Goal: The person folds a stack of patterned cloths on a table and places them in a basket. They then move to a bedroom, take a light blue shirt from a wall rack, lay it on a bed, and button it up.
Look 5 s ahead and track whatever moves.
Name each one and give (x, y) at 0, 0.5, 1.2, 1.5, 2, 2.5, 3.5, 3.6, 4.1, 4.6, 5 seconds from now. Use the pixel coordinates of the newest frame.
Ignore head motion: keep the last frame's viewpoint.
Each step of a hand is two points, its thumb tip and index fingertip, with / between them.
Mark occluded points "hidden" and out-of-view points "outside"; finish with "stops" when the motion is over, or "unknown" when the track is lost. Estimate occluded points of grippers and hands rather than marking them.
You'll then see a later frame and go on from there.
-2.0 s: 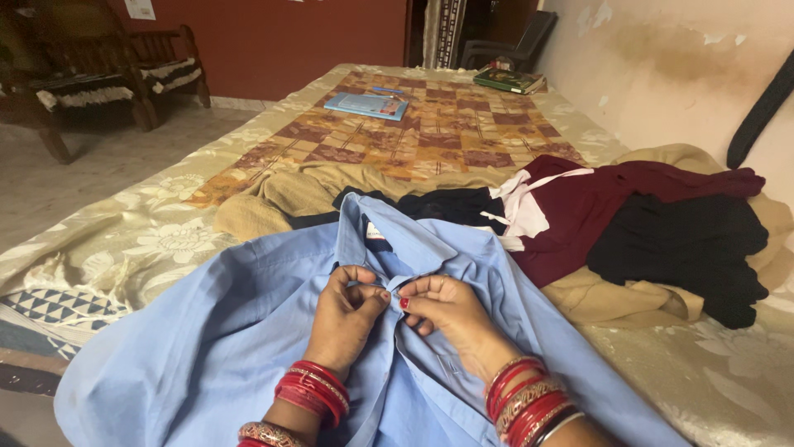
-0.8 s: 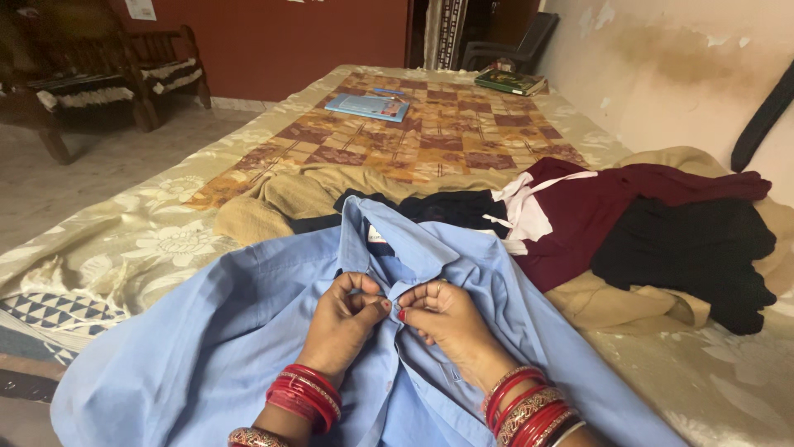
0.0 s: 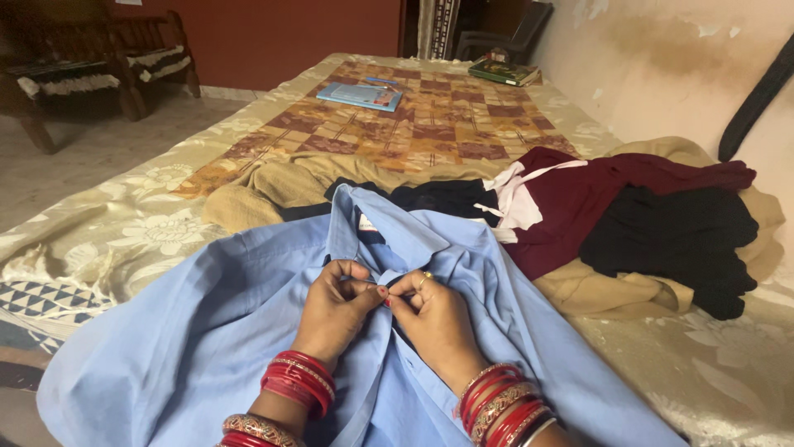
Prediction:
light blue shirt: (372, 338) (371, 338) (371, 313) (372, 307) (370, 343) (379, 307) (400, 337) (401, 333) (390, 337) stops
left hand: (383, 289)/(366, 275) (377, 292)/(364, 271) (378, 205)/(377, 186) (379, 182)/(381, 169) (366, 321)/(344, 311) (384, 334)/(381, 321) (395, 308)/(392, 303) (392, 312)/(391, 301) (388, 308)/(385, 297) stops
right hand: (392, 300)/(393, 297) (394, 295)/(390, 295) (405, 281)/(407, 275) (403, 293)/(410, 283) (403, 311)/(397, 305) (404, 302)/(396, 294) (408, 300)/(409, 292) (405, 302)/(406, 293) (400, 305)/(402, 300) (397, 307)/(395, 298) (397, 306)/(394, 299)

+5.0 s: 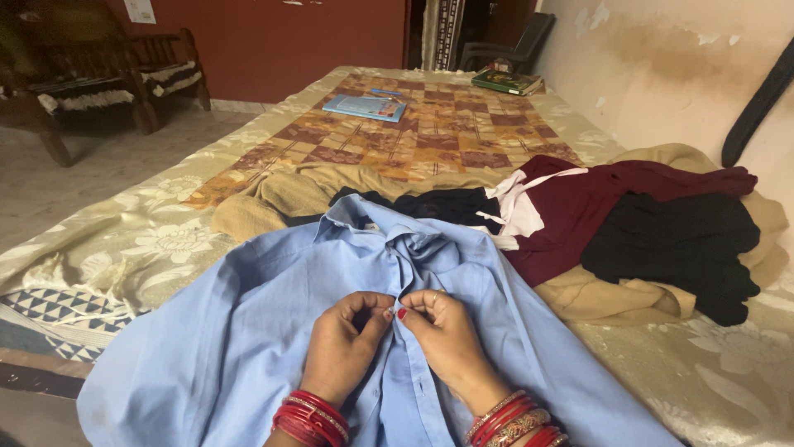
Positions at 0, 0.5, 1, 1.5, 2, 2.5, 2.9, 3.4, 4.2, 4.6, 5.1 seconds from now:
light blue shirt: (391, 345) (392, 346) (391, 347) (388, 349) (386, 349) (379, 347) stops
left hand: (388, 314)/(391, 306) (388, 315)/(390, 309) (390, 317)/(393, 312) (384, 317)/(391, 311) (391, 314)/(383, 301) (380, 309)/(369, 289) (382, 310)/(368, 288) (382, 315)/(369, 291) (368, 305)/(353, 285) (378, 310)/(371, 289) (374, 311)/(366, 284)
right hand: (400, 314)/(396, 307) (402, 315)/(398, 308) (406, 309)/(403, 313) (395, 317)/(396, 313) (395, 320)/(401, 317) (389, 322)/(397, 316) (392, 321)/(399, 316) (388, 324)/(397, 322) (380, 310)/(383, 307) (388, 318)/(392, 310) (388, 313)/(388, 308)

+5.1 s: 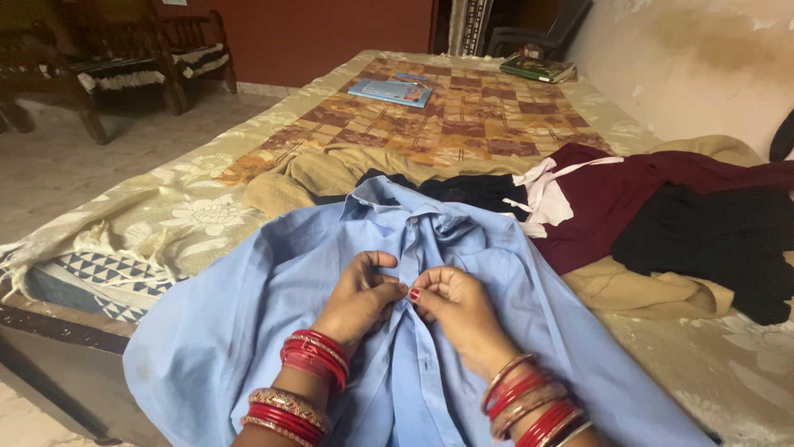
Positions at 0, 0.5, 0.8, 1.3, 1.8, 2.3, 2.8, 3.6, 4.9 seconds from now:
light blue shirt: (399, 323) (402, 322) (402, 321) (402, 316) (387, 314) (392, 316) (385, 268) (366, 252) (372, 288)
left hand: (402, 289)/(394, 263) (409, 289)/(401, 263) (408, 291)/(399, 262) (398, 276)/(387, 255) (390, 257)/(388, 264) (326, 294)/(293, 262) (296, 168)/(283, 164) (360, 184)/(336, 198) (345, 322)/(356, 290)
right hand: (415, 292)/(414, 288) (423, 289)/(422, 286) (424, 291)/(421, 287) (432, 277)/(426, 280) (407, 318)/(423, 282) (436, 392)/(435, 338) (517, 230)/(497, 226) (467, 244)/(488, 205) (528, 365)/(496, 321)

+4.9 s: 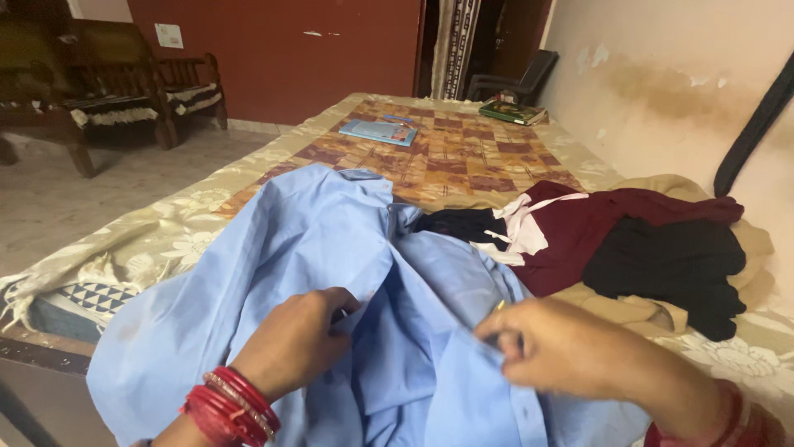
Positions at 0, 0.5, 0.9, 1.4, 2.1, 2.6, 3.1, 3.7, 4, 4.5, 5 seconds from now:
light blue shirt: (366, 310) (365, 308) (353, 294) stops
left hand: (342, 343)/(351, 313) (347, 309)/(354, 311) (387, 334)/(376, 327) (387, 342)/(380, 336) (392, 330)/(393, 322) (393, 341)/(389, 334) (389, 330)/(383, 330) (390, 331)/(385, 329) stops
right hand: (509, 378)/(479, 339) (412, 336)/(434, 325) (422, 323)/(414, 321) (419, 324)/(416, 313) (410, 324)/(406, 320) (407, 323)/(409, 318) (401, 329)/(397, 324) (402, 335)/(400, 323) (401, 334)/(399, 324) (410, 326)/(400, 327) (413, 323)/(405, 326)

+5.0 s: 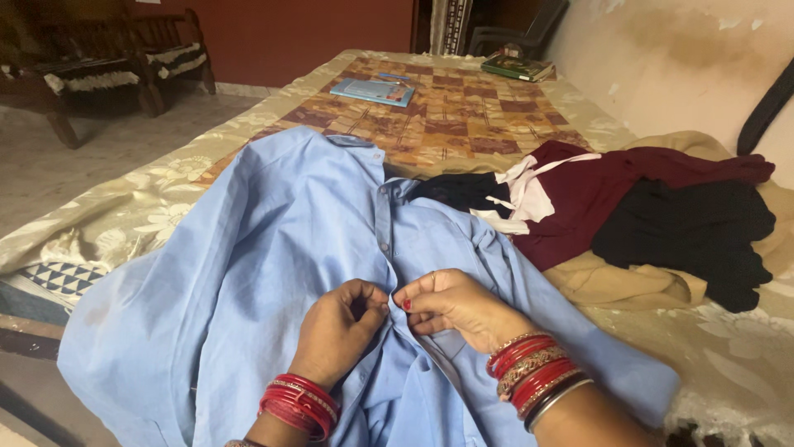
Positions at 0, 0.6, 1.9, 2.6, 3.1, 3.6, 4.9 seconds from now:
light blue shirt: (347, 271) (349, 271) (347, 267) (348, 285) (363, 279) (354, 285) (353, 293)
left hand: (384, 307)/(380, 303) (379, 307)/(379, 301) (377, 297)/(364, 279) (374, 426)/(355, 403) (305, 201)/(294, 190) (355, 342)/(364, 331) (391, 364)/(395, 353)
right hand: (407, 301)/(399, 304) (394, 306)/(395, 307) (398, 297)/(394, 300) (419, 376)/(438, 350) (470, 189)/(484, 184) (450, 320)/(447, 316) (414, 350)/(413, 341)

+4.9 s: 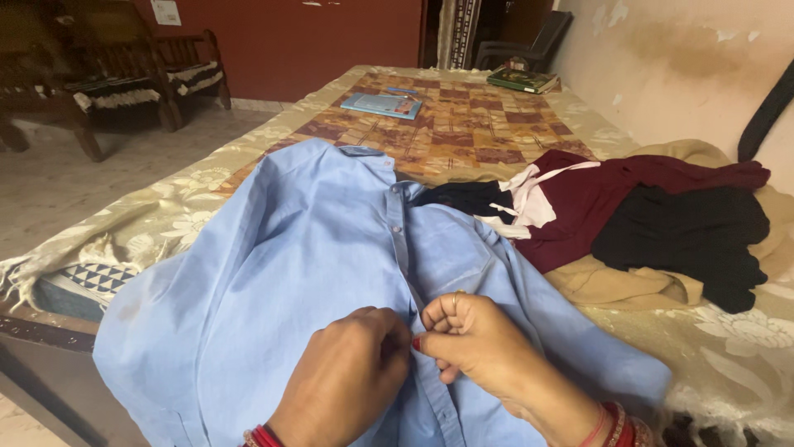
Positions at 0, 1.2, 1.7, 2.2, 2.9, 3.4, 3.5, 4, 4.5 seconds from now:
light blue shirt: (362, 288) (360, 281) (364, 272) (365, 277) (383, 252) (375, 267) (368, 268) stops
left hand: (397, 352)/(400, 342) (387, 323)/(397, 311) (388, 309)/(370, 290) (383, 313)/(368, 296) (358, 70)/(357, 72) (362, 287)/(355, 278) (349, 306)/(339, 285) (372, 307)/(360, 303) (362, 315)/(362, 301)
right hand: (419, 342)/(417, 334) (411, 323)/(409, 324) (393, 322)/(399, 319) (408, 316)/(403, 317) (413, 219)/(429, 214) (440, 282)/(435, 282) (463, 269)/(456, 271) (441, 300)/(443, 302) (468, 324)/(467, 299)

